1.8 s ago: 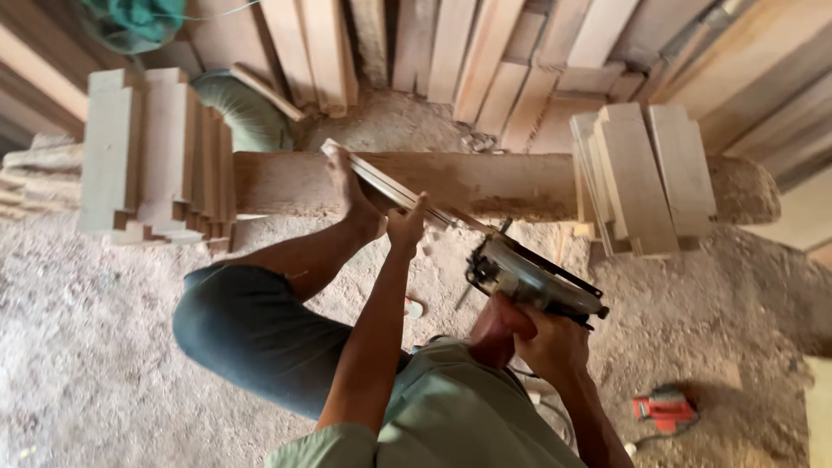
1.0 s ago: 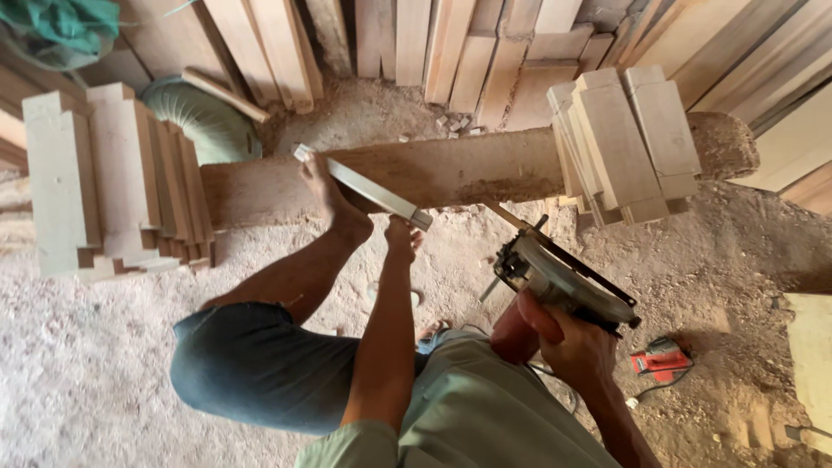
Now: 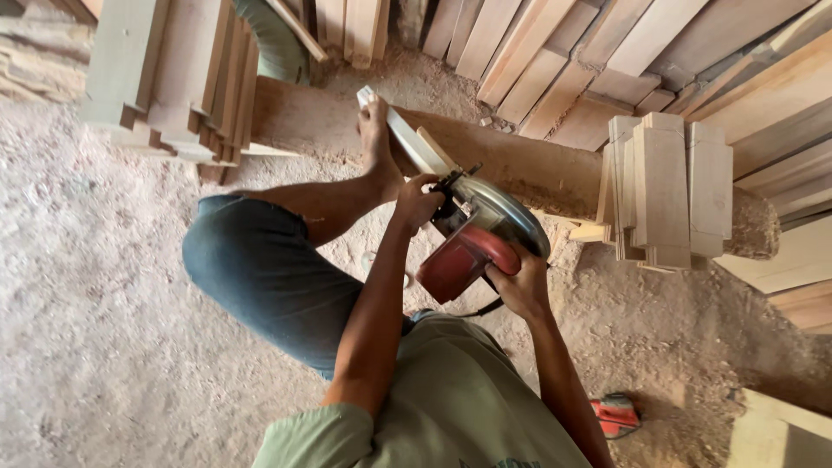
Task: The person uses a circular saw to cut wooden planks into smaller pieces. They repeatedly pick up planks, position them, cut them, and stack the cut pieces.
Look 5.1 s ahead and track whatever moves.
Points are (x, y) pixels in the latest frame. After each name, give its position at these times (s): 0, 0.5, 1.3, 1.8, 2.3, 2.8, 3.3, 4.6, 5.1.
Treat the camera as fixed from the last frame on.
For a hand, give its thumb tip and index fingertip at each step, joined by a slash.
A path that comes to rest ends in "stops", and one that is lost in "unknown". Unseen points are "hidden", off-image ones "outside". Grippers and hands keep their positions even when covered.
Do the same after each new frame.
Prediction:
red and silver circular saw: (477, 238) (470, 229) (473, 238) (461, 230) (452, 232) (512, 264) (563, 368) (447, 430) (483, 413)
short pale notched plank: (408, 137) (408, 137) (408, 137) (408, 137) (408, 137) (406, 140) (483, 146) (604, 185) (532, 162)
left hand: (440, 197)/(438, 180) (437, 190)/(439, 176) (435, 195)/(437, 181) (431, 194)/(432, 178) (432, 195)/(428, 174) (429, 173)/(420, 172) (468, 167)/(485, 160) (577, 157)/(590, 182) (508, 151)/(525, 161)
right hand: (488, 267)/(494, 249) (479, 259)/(484, 240) (479, 264)/(483, 246) (472, 266)/(475, 256) (462, 266)/(462, 254) (509, 298)/(519, 275) (530, 386)/(548, 335) (438, 404)/(447, 395) (459, 397)/(465, 389)

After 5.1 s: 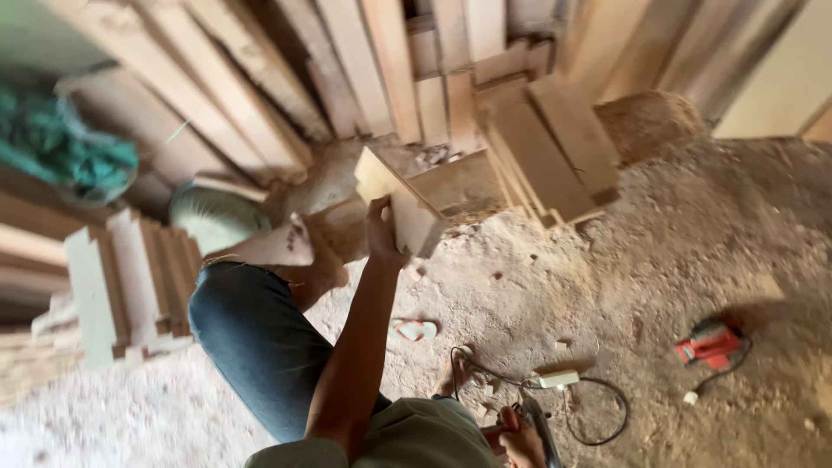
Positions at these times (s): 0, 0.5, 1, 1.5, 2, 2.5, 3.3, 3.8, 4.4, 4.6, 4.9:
red and silver circular saw: (526, 429) (540, 367) (450, 301) (407, 285) (407, 284) (407, 282) (404, 283) (494, 331) (557, 407) (556, 418) (559, 422)
short pale notched plank: (397, 203) (336, 253) (325, 240) (322, 238) (322, 238) (322, 238) (322, 238) (337, 240) (369, 210) (405, 191) (463, 180)
left hand: (385, 200)/(407, 199) (354, 241)/(335, 254) (347, 240)/(345, 250) (372, 267)/(368, 251) (369, 262)/(365, 248) (369, 265)/(362, 248) (368, 271)/(360, 253) (367, 244)/(366, 250) (366, 228)/(391, 227) (397, 210)/(427, 210) (445, 199)/(471, 209)
right hand: (494, 426)/(502, 413) (536, 391)/(545, 367) (467, 335)/(465, 304) (406, 313)/(400, 289) (410, 308)/(409, 293) (423, 306)/(422, 294) (429, 309)/(427, 302) (496, 351)/(498, 329) (533, 434)/(542, 382) (528, 441)/(536, 390) (529, 443)/(542, 393)

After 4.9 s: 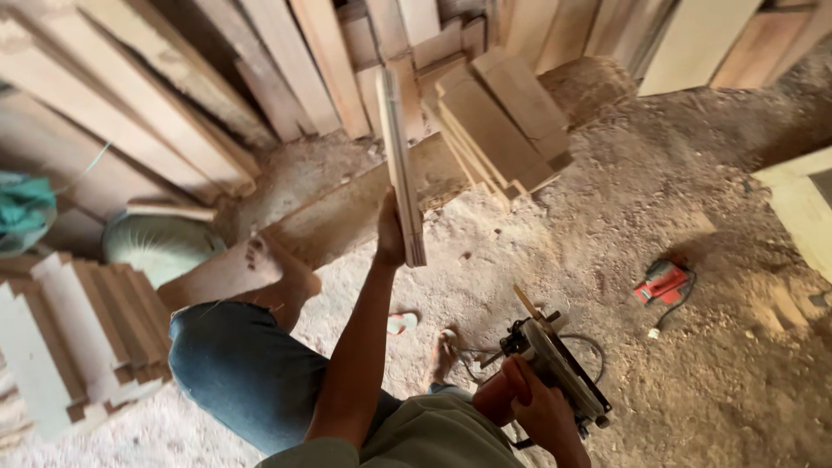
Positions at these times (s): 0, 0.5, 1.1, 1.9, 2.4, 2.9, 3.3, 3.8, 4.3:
red and silver circular saw: (539, 374) (557, 395) (553, 386) (512, 331) (511, 324) (510, 316) (515, 328) (488, 319) (399, 308)
short pale notched plank: (400, 166) (511, 102) (536, 109) (525, 96) stops
short pale notched plank: (34, 354) (34, 354) (34, 354) (34, 354) (20, 355) (30, 291) (276, 252) (296, 267) (284, 271)
left hand: (388, 189)/(415, 193) (502, 138)/(480, 136) (583, 166)/(556, 104) (259, 197)/(236, 199) (81, 379)/(39, 413) (48, 291)/(99, 277) (307, 250)/(326, 251) (334, 267)/(347, 262) (347, 291)/(337, 279)
right hand: (517, 401)/(519, 353) (528, 401)/(537, 360) (533, 382)/(543, 347) (504, 339)/(498, 305) unknown

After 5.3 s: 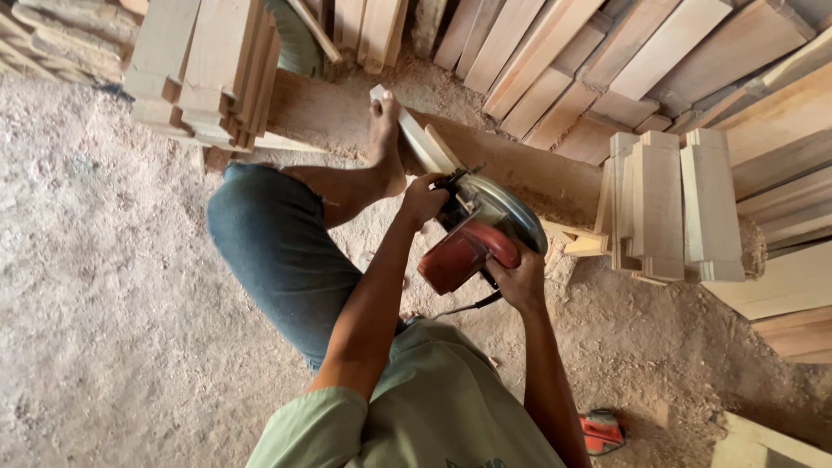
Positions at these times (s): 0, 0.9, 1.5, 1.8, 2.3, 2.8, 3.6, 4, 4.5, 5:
red and silver circular saw: (481, 234) (475, 223) (485, 241) (476, 228) (472, 223) (464, 220) (463, 221) (527, 272) (564, 312) (547, 295)
left hand: (447, 193)/(449, 178) (440, 186)/(442, 171) (448, 202)/(445, 178) (441, 192)/(445, 175) (442, 189)/(440, 167) (441, 185)/(437, 163) (442, 189)/(434, 160) (452, 165)/(441, 165) (428, 184)/(443, 182) (430, 180)/(430, 179)
right hand: (489, 258)/(492, 242) (483, 248)/(488, 234) (492, 266)/(497, 252) (483, 251)/(486, 238) (476, 256)/(479, 244) (475, 260)/(478, 255) (469, 257)/(470, 247) (524, 303)/(535, 284) (541, 335)/(548, 319) (542, 322)/(558, 300)

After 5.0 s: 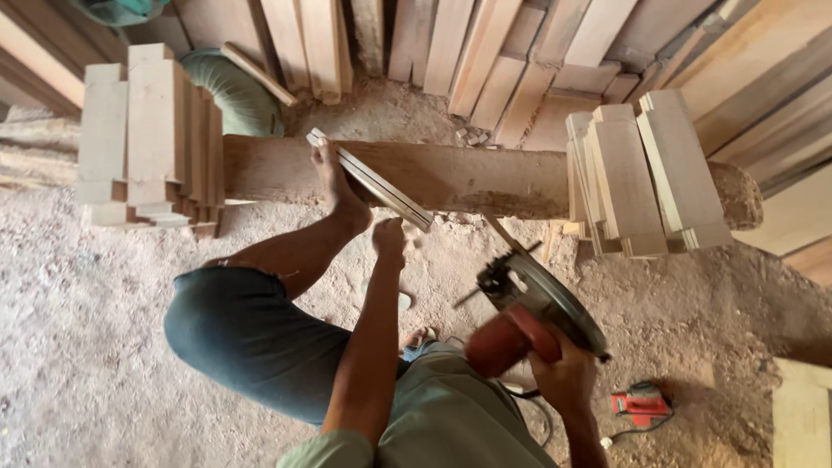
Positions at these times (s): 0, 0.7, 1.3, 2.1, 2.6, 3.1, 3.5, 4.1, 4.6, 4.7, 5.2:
red and silver circular saw: (530, 319) (455, 262) (456, 253) (445, 243) (462, 261) (451, 255) (446, 252) (457, 259) (469, 268) (489, 287) (525, 325)
short pale notched plank: (370, 179) (369, 184) (369, 184) (369, 184) (369, 184) (369, 184) (369, 184) (369, 184) (369, 184) (378, 202) (362, 178)
left hand: (398, 219)/(399, 216) (410, 233)/(409, 214) (414, 223)/(412, 209) (403, 212)/(405, 198) (413, 228)/(411, 211) (403, 219)/(403, 201) (403, 219)/(406, 200) (428, 227)/(417, 208) (426, 232)/(427, 225) (425, 226)/(426, 222) (401, 177)/(413, 197)
right hand: (532, 347)/(542, 321) (464, 290)/(464, 268) (467, 281)/(465, 263) (453, 269)/(455, 252) (470, 288)/(472, 266) (456, 279)/(457, 258) (455, 280)/(458, 261) (449, 276)/(449, 260) (479, 282)/(486, 267) (489, 291)/(495, 272) (514, 356)/(521, 330)

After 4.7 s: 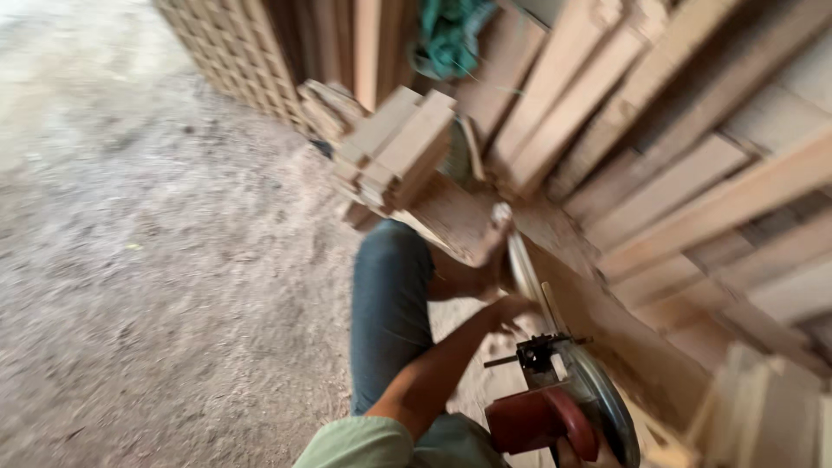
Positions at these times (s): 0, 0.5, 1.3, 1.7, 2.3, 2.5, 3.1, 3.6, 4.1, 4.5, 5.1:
red and silver circular saw: (562, 406) (581, 464) (591, 455) (601, 461) (588, 466) (596, 467) (555, 375) (550, 349) (556, 342) (555, 334) (557, 342)
short pale notched plank: (523, 268) (529, 242) (617, 237) (655, 219) (565, 250) (531, 253) (521, 242) stops
left hand: (540, 314)/(537, 312) (554, 262)/(546, 284) (550, 236)/(619, 265) (546, 243)/(622, 259) (567, 271)/(578, 273) (536, 279)/(545, 284) (522, 302)/(523, 284) (523, 303)/(533, 288) (532, 297)/(535, 282) stops
right hand: (561, 408)/(576, 397) outside/(574, 466) (556, 467)/(577, 445) outside/(582, 447) outside/(574, 460) outside/(579, 461) (556, 400)/(568, 386) (552, 373)/(562, 359) (559, 367)/(567, 356) (557, 360)/(564, 346) (560, 364)/(569, 351)

